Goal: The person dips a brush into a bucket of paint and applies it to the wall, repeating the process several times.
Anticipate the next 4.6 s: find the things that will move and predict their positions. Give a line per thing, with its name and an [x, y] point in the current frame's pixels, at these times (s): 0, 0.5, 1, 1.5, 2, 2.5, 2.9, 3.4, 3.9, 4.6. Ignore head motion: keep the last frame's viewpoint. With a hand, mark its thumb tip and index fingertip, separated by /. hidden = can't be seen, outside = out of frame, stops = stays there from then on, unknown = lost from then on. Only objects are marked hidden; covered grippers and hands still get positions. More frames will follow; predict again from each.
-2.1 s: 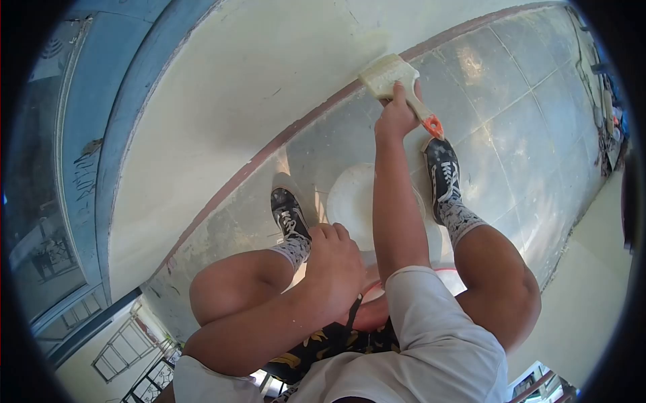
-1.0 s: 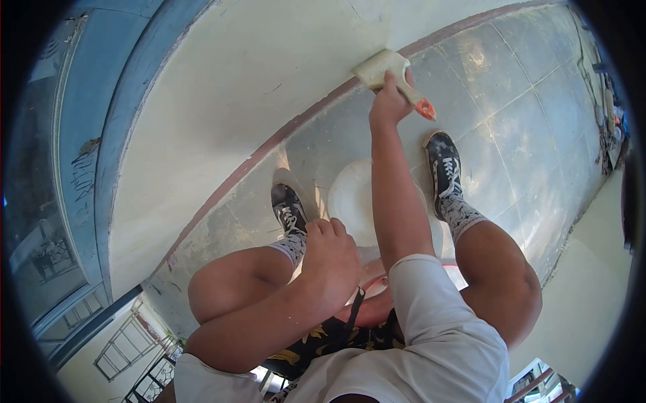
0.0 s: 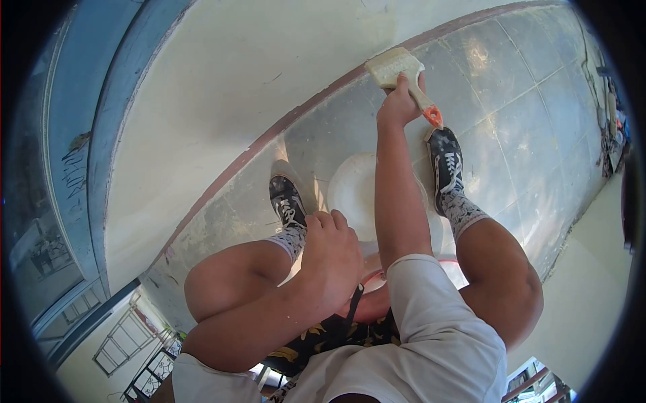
wide paintbrush with orange handle tip: [401, 76] [410, 79] [411, 74] [397, 65] [398, 69] [412, 75] [436, 54] [414, 65] [420, 59] [485, 35]
left hand: [341, 245]/[333, 233] [338, 248]/[329, 240] [337, 248]/[330, 239] [338, 248]/[331, 237] [335, 247]/[329, 235] [334, 246]/[327, 235] [335, 246]/[328, 235] [336, 242]/[330, 231] [336, 242]/[329, 231] [323, 220]/[318, 208]
right hand: [401, 74]/[419, 72] [411, 79]/[429, 75] [413, 75]/[431, 71] [398, 65]/[417, 61] [398, 67]/[416, 63] [415, 75]/[433, 73] [439, 55]/[455, 50] [417, 63]/[432, 61] [422, 57]/[438, 55] [501, 43]/[511, 32]

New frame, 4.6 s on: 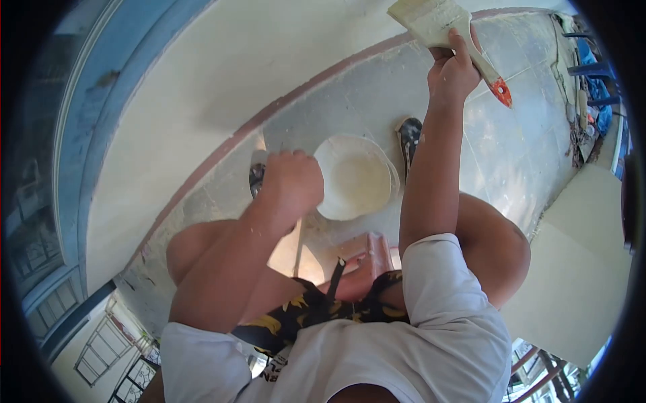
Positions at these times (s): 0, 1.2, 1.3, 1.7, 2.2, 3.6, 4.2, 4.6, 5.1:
wide paintbrush with orange handle tip: [444, 30] [350, 189] [350, 189] [351, 193] [351, 192] [370, 191] [416, 86] [425, 26] [422, 16]
left hand: [308, 183]/[303, 175] [340, 212]/[343, 212] [341, 214]/[344, 214] [344, 217]/[347, 221] [344, 220]/[346, 221] [338, 231]/[333, 234] [332, 277]/[326, 262] [341, 231]/[338, 219] [340, 230]/[336, 218]
right hand: [455, 34]/[467, 27] [351, 197]/[357, 180] [349, 198]/[355, 181] [349, 202]/[355, 185] [350, 201]/[353, 186] [369, 196]/[377, 180] [422, 89]/[432, 79] [431, 25]/[446, 22] [427, 16]/[442, 13]

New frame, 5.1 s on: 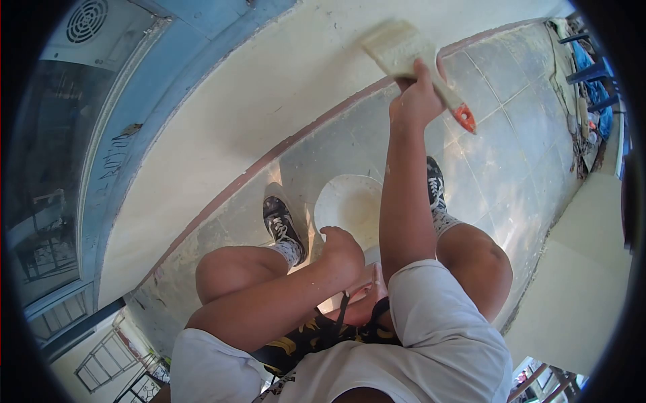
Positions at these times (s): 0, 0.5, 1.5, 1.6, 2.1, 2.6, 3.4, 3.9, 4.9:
wide paintbrush with orange handle tip: [413, 60] [399, 71] [416, 44] [403, 71] [418, 79] [420, 87] [418, 75] [398, 82] [404, 76]
left hand: [343, 265]/[340, 253] [345, 264]/[346, 253] [343, 262]/[343, 251] [344, 259]/[342, 249] [340, 261]/[339, 251] [336, 258]/[333, 250] [340, 250]/[335, 243] stops
right hand: [417, 61]/[433, 54] [404, 65]/[421, 60] [426, 42]/[443, 36] [411, 67]/[426, 64] [428, 79]/[439, 76] [429, 90]/[440, 85] [421, 73]/[433, 69] [407, 74]/[420, 72] [405, 72]/[417, 69]

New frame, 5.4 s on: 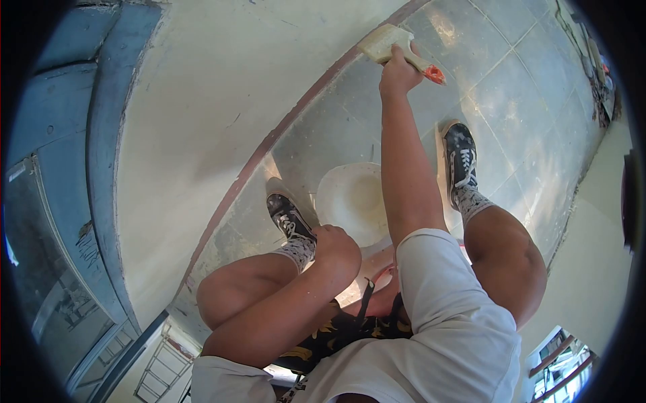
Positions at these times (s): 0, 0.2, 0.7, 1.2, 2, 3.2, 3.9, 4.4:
wide paintbrush with orange handle tip: [395, 47] [388, 37] [385, 42] [397, 47] [397, 34] [401, 34] outside [383, 190]
left hand: [341, 258]/[336, 248] [340, 258]/[335, 248] [340, 258]/[335, 249] [341, 257]/[336, 248] [340, 259]/[336, 250] [344, 256]/[338, 249] [346, 252]/[340, 245] [332, 247]/[325, 251]
right hand: [394, 45]/[408, 41] [387, 33]/[401, 28] [386, 39]/[401, 34] [398, 44]/[412, 40] [396, 30]/[411, 26] [407, 34]/[418, 26] outside [381, 194]/[380, 164]

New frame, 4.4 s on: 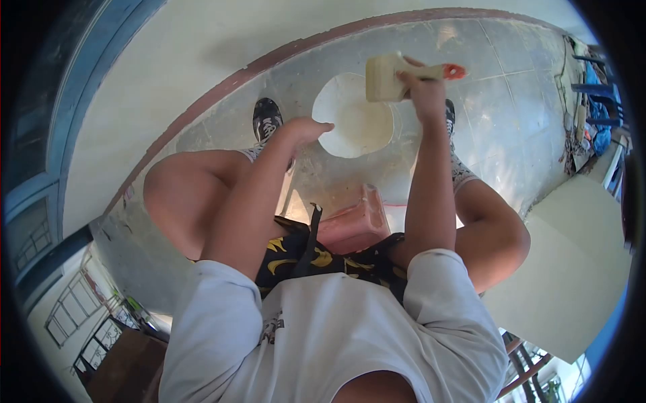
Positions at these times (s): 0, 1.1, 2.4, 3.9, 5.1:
wide paintbrush with orange handle tip: [399, 77] [356, 130] [361, 121] [367, 131] outside
left hand: [329, 126]/[315, 138] [341, 163]/[343, 168] [350, 162]/[344, 168] [285, 64]/[279, 61] [314, 51]/[306, 51]
right hand: [399, 74]/[401, 61] [353, 134]/[360, 121] [356, 126]/[365, 113] [369, 134]/[378, 120] outside

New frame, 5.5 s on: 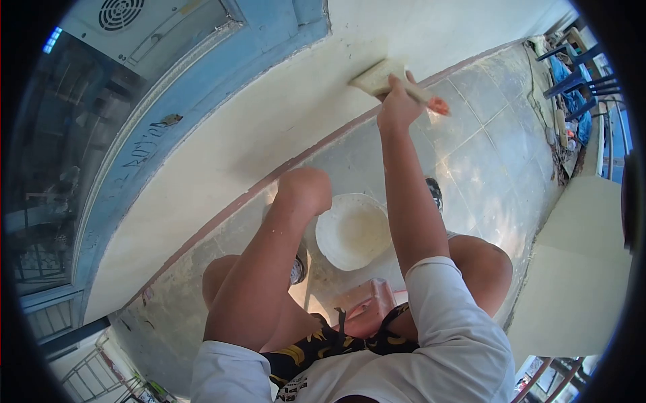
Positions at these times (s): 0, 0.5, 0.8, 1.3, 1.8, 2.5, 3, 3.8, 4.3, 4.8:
wide paintbrush with orange handle tip: [390, 83] [395, 81] [429, 53] [407, 67] [383, 67] [390, 63] [423, 61] [420, 81] [415, 85] [424, 85]
right hand: [394, 74]/[406, 71] [401, 69]/[415, 68] [441, 51]/[451, 48] [419, 73]/[429, 70] [396, 72]/[409, 71] [403, 68]/[415, 66] [435, 64]/[444, 62] [427, 80]/[436, 80] [422, 86]/[431, 83] [434, 91]/[441, 87]

